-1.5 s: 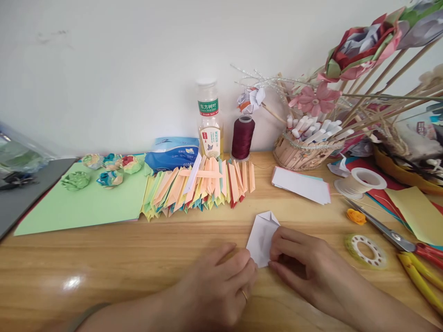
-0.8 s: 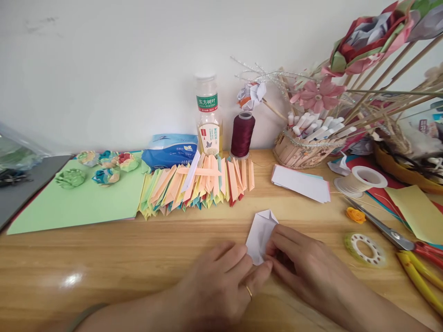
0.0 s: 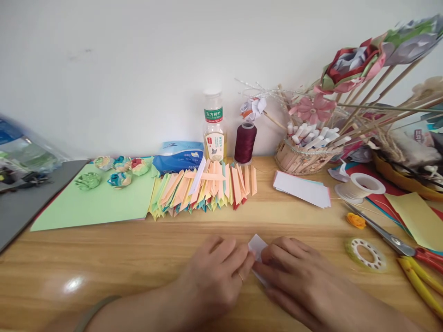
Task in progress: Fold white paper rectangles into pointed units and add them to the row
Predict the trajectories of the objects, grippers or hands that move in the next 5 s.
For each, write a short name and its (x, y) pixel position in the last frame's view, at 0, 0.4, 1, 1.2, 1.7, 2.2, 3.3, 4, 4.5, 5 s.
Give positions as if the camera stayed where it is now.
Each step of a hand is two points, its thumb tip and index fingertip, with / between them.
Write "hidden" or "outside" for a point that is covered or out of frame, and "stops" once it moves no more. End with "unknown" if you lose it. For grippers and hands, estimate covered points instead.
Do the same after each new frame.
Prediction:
white paper folded into a pointed unit: (262, 260) (278, 276) (272, 278) (271, 279) (271, 278) (271, 279) (272, 278) (256, 237) stops
left hand: (248, 264)/(254, 252) (248, 258)/(254, 253) (246, 258)/(255, 250) (248, 257)/(255, 249) (245, 257)/(257, 249) (247, 260)/(257, 250) (242, 257)/(253, 253) (239, 239)/(242, 238) (236, 237)/(243, 233) (235, 250)/(244, 247)
right hand: (269, 286)/(255, 281) (268, 235)/(266, 241) (269, 247)/(263, 252) (269, 250)/(261, 254) (270, 256)/(260, 254) (279, 259)/(266, 258) (285, 253)/(276, 255) (281, 240)/(269, 239) (285, 253)/(271, 240) (288, 249)/(271, 236)

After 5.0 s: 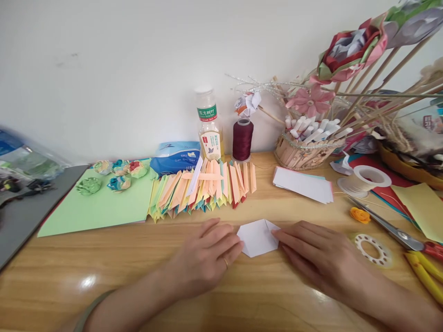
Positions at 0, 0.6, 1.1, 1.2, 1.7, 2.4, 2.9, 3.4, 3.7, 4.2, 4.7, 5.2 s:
white paper folded into a pointed unit: (258, 238) (257, 240) (255, 237) (256, 237) (255, 237) (255, 237) (258, 234) (257, 237) (256, 239) (259, 251) (259, 239) (256, 237)
left hand: (234, 251)/(243, 247) (245, 245)/(245, 253) (245, 248)/(244, 253) (245, 248)/(244, 252) (238, 242)/(241, 250) (238, 243)/(240, 248) (252, 252)/(260, 245) (237, 251)/(248, 247) (230, 250)/(241, 249) (264, 250)/(266, 221) (246, 240)/(243, 244) (246, 243)/(242, 246)
right hand: (289, 248)/(271, 236) (283, 241)/(274, 244) (278, 239)/(276, 245) (276, 237)/(277, 245) (277, 234)/(279, 244) (280, 238)/(270, 241) (294, 254)/(270, 246) (289, 249)/(276, 252) (294, 255)/(278, 263) (287, 242)/(262, 235) (281, 244)/(263, 232) (280, 239)/(274, 241)

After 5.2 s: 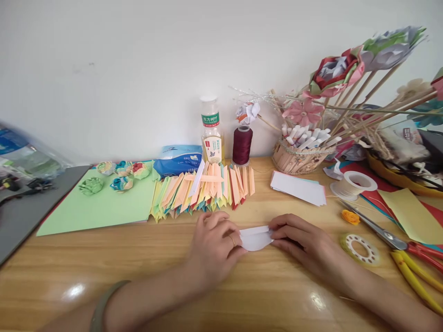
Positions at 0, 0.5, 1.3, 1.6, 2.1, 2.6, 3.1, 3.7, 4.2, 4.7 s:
left hand: (245, 243)/(242, 246) (242, 241)/(241, 246) (237, 237)/(239, 243) (238, 237)/(239, 243) (243, 241)/(253, 240) (241, 254)/(250, 239) (233, 240)/(246, 244) (249, 241)/(246, 243) (241, 231)/(238, 235) (243, 237)/(240, 236)
right hand: (277, 239)/(272, 242) (276, 236)/(272, 243) (273, 232)/(274, 241) (275, 233)/(275, 237) (279, 247)/(260, 235) (282, 265)/(255, 236) (294, 243)/(274, 230) (274, 244)/(267, 243) (270, 230)/(268, 237) (276, 231)/(277, 238)

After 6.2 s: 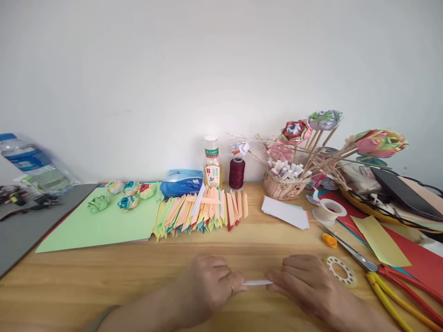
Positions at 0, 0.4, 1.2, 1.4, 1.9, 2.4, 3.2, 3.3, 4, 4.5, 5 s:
white paper folded into a pointed unit: (257, 283) (216, 235) (175, 200) (181, 195) (197, 185) (188, 192) (172, 204) stops
white folded pointed paper unit: (198, 201) (198, 201) (198, 201) (198, 201) (199, 184) (190, 191) (175, 204) stops
white paper rectangle: (285, 212) (285, 212) (285, 212) (285, 212) (285, 212) (282, 210) (247, 262) (247, 266) (251, 270) (252, 274) (251, 273)
left hand: (245, 281)/(239, 284) (188, 252)/(201, 244) (168, 205)/(169, 197) (191, 202)/(190, 192) (198, 193)/(196, 177) (209, 205)/(212, 204) (237, 269)/(238, 272) (235, 277)/(237, 281) (228, 266)/(233, 275) (227, 275)/(230, 279) (224, 274)/(229, 273)
right hand: (276, 280)/(271, 281) (283, 259)/(267, 255) (273, 260)/(261, 257) (273, 260)/(261, 256) (274, 261)/(263, 259) (301, 228)/(289, 213) (267, 275)/(255, 271) (269, 271)/(261, 276) (267, 261)/(265, 265) (268, 259)/(264, 255) (264, 259)/(268, 261)

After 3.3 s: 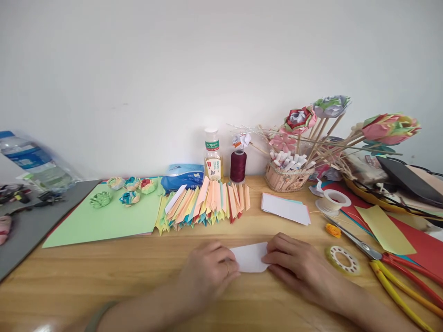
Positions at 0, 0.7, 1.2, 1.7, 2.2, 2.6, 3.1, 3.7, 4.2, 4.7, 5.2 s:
left hand: (238, 267)/(240, 271) (232, 257)/(237, 266) (230, 266)/(234, 270) (227, 265)/(232, 264) (228, 260)/(234, 263) (228, 273)/(254, 262) (227, 270)/(250, 253) (244, 285)/(256, 266) (238, 274)/(244, 269) (231, 268)/(239, 268) (217, 266)/(228, 268)
right hand: (272, 261)/(264, 266) (271, 252)/(268, 256) (271, 250)/(267, 246) (267, 250)/(271, 252) (267, 250)/(275, 252) (270, 248)/(277, 255) (271, 263)/(257, 257) (268, 264)/(253, 255) (272, 264)/(253, 255) (278, 266)/(260, 265) (294, 266)/(275, 265)

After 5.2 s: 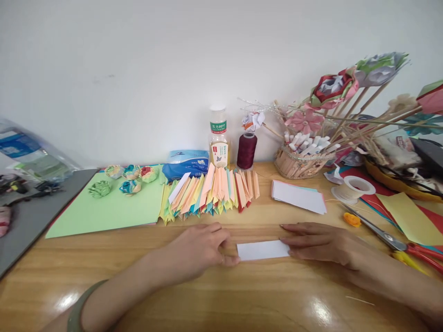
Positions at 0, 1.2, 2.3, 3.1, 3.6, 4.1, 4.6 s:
white paper rectangle: (263, 250) (261, 248) (269, 242) (270, 242) (269, 240) (273, 244) (295, 284)
left hand: (228, 258)/(240, 260) (270, 286)/(281, 271) (255, 287)/(258, 277) (257, 290)/(265, 277) (260, 283)/(264, 277) (248, 269)/(258, 252) (250, 268)/(265, 265)
right hand: (312, 259)/(291, 257) (278, 283)/(273, 287) (274, 260)/(273, 270) (271, 252)/(273, 261) (272, 252)/(272, 258) (279, 283)/(259, 268) (276, 243)/(275, 237)

